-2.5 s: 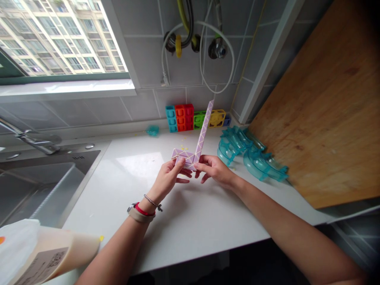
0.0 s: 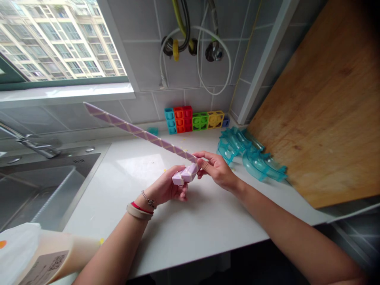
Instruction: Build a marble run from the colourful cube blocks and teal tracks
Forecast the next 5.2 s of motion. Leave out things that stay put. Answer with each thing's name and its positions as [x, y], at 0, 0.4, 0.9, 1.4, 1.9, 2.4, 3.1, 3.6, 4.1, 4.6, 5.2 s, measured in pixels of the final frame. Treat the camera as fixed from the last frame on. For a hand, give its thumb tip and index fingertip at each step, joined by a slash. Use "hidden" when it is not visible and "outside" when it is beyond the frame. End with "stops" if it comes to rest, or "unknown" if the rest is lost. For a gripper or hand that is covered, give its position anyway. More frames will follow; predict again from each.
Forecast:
lilac snake twist puzzle: [165, 146] [199, 141] [211, 148] [212, 151] [204, 153] [205, 154] [212, 151] [207, 158] [226, 152] [234, 163] [229, 161]
left hand: [184, 165]/[189, 180] [190, 171]/[188, 156] [189, 166]/[189, 167] [190, 167]/[190, 167] [190, 168]/[191, 166] [193, 174]/[195, 171] [193, 170]/[189, 160] [188, 170]/[188, 161] [188, 166]/[181, 153] [185, 163]/[186, 159] [183, 161]/[185, 164]
right hand: [199, 160]/[192, 157] [201, 158]/[195, 156] [190, 170]/[191, 161] [191, 169]/[190, 163] [193, 165]/[191, 165] [197, 165]/[193, 168] [196, 162]/[194, 161] [199, 159]/[192, 163] [202, 154]/[203, 151] [195, 164]/[192, 158] [194, 171]/[192, 163]

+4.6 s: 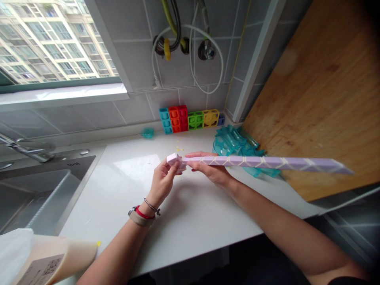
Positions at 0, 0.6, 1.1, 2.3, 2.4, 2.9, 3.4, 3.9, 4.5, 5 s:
lilac snake twist puzzle: [229, 161] [223, 159] [227, 158] [231, 159] [230, 159] [235, 161] [240, 169] [245, 165] [237, 161] [241, 163]
left hand: [180, 163]/[182, 159] [178, 161]/[180, 164] [180, 161]/[183, 164] [189, 174]/[180, 170] [189, 174]/[179, 170] [178, 166]/[174, 166] [174, 161]/[168, 155] [175, 160]/[179, 163] [174, 161]/[178, 161] [176, 161]/[179, 159]
right hand: [190, 164]/[187, 158] [189, 171]/[187, 163] [188, 169]/[188, 162] [189, 171]/[189, 166] [188, 172]/[189, 168] [183, 174]/[189, 172] [184, 173]/[188, 167] [185, 174]/[187, 169] [187, 176]/[189, 169] [188, 174]/[188, 165]

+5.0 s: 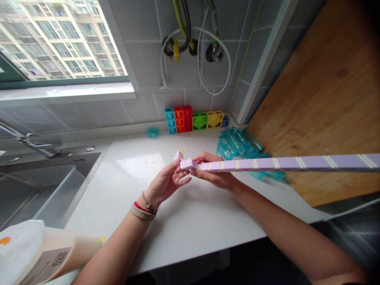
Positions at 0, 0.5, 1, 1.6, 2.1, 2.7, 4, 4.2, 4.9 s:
lilac snake twist puzzle: [246, 165] [246, 159] [242, 154] [245, 168] [245, 158] [243, 165] [210, 210] [211, 206] [207, 206]
left hand: [181, 161]/[183, 159] [181, 162]/[185, 163] [183, 163]/[181, 164] [181, 158]/[184, 157] [182, 162]/[185, 160] [173, 156]/[180, 155] [174, 156]/[173, 163] [176, 154]/[181, 161] [180, 158]/[181, 166]
right hand: [194, 173]/[193, 165] [192, 178]/[193, 172] [192, 170]/[196, 171] [193, 166]/[194, 160] [196, 165]/[193, 161] [195, 165]/[192, 161] [189, 181]/[178, 178] [189, 179]/[181, 171] [189, 169]/[186, 172]

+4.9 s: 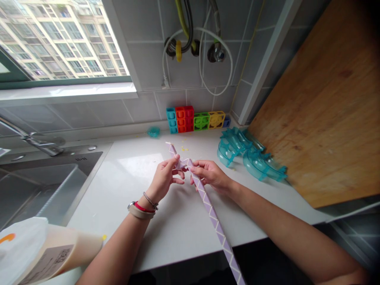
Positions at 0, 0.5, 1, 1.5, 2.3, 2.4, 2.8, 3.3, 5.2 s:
lilac snake twist puzzle: [208, 206] [223, 205] [228, 213] [223, 222] [217, 212] [218, 208] [210, 211] [207, 204] [114, 175]
left hand: [182, 157]/[183, 166] [184, 160]/[180, 178] [188, 170]/[174, 186] [189, 168]/[176, 185] [185, 163]/[200, 170] [187, 165]/[198, 170] [192, 165]/[190, 173] [189, 163]/[184, 175] unknown
right hand: [191, 169]/[188, 172] [190, 179]/[192, 176] [190, 196]/[200, 192] [188, 191]/[190, 188] [186, 175]/[185, 186] [185, 175]/[184, 184] [183, 177]/[179, 177] [184, 180]/[184, 184] [123, 154]/[125, 159]

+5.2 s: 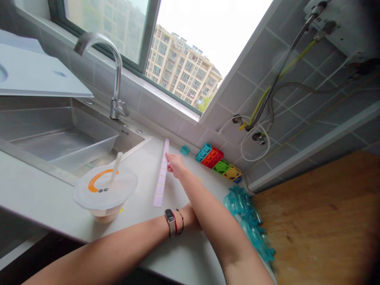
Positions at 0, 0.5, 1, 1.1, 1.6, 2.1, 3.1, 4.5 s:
lilac snake twist puzzle: [163, 166] [157, 177] stops
turquoise cube block: [207, 149] [207, 149] [207, 149] [207, 149] [207, 149] [207, 149] [210, 154] [222, 186]
turquoise cube block: [203, 154] [203, 154] [203, 154] [203, 154] [203, 154] [203, 154] [205, 156] [200, 186]
turquoise cube block: [199, 158] [199, 158] [199, 158] [199, 158] [199, 158] [199, 158] [199, 158] [192, 196]
right hand: [166, 153]/[165, 157] [162, 162]/[166, 160] [179, 158]/[180, 154] [197, 153]/[197, 152] [215, 155]/[214, 148] [212, 158]/[209, 149] [208, 160]/[208, 161] [224, 186]/[218, 187]

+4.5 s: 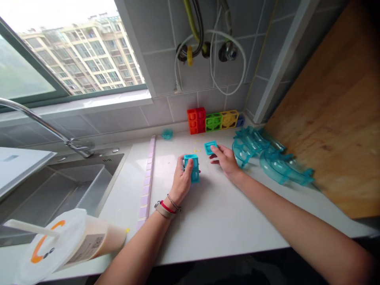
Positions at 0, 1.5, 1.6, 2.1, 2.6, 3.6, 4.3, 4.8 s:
turquoise cube block: [211, 148] [203, 152] [206, 148] [187, 146] [170, 149] stops
turquoise cube block: [191, 162] [188, 161] [191, 162] [210, 174] [211, 176] [197, 142] [159, 171] [159, 173]
turquoise cube block: [192, 175] [192, 174] [194, 175] [204, 182] [206, 185] [196, 178] [196, 176] [196, 175]
left hand: [192, 159]/[192, 159] [184, 157]/[190, 159] [190, 159]/[192, 161] [212, 177]/[211, 170] [216, 181]/[213, 173] [181, 158]/[198, 162] unknown
right hand: [211, 146]/[210, 150] [205, 155]/[204, 154] [207, 154]/[207, 149] [193, 150]/[192, 146] [187, 152]/[179, 143] [196, 148]/[201, 141] [160, 179]/[160, 167] [176, 149]/[177, 139]

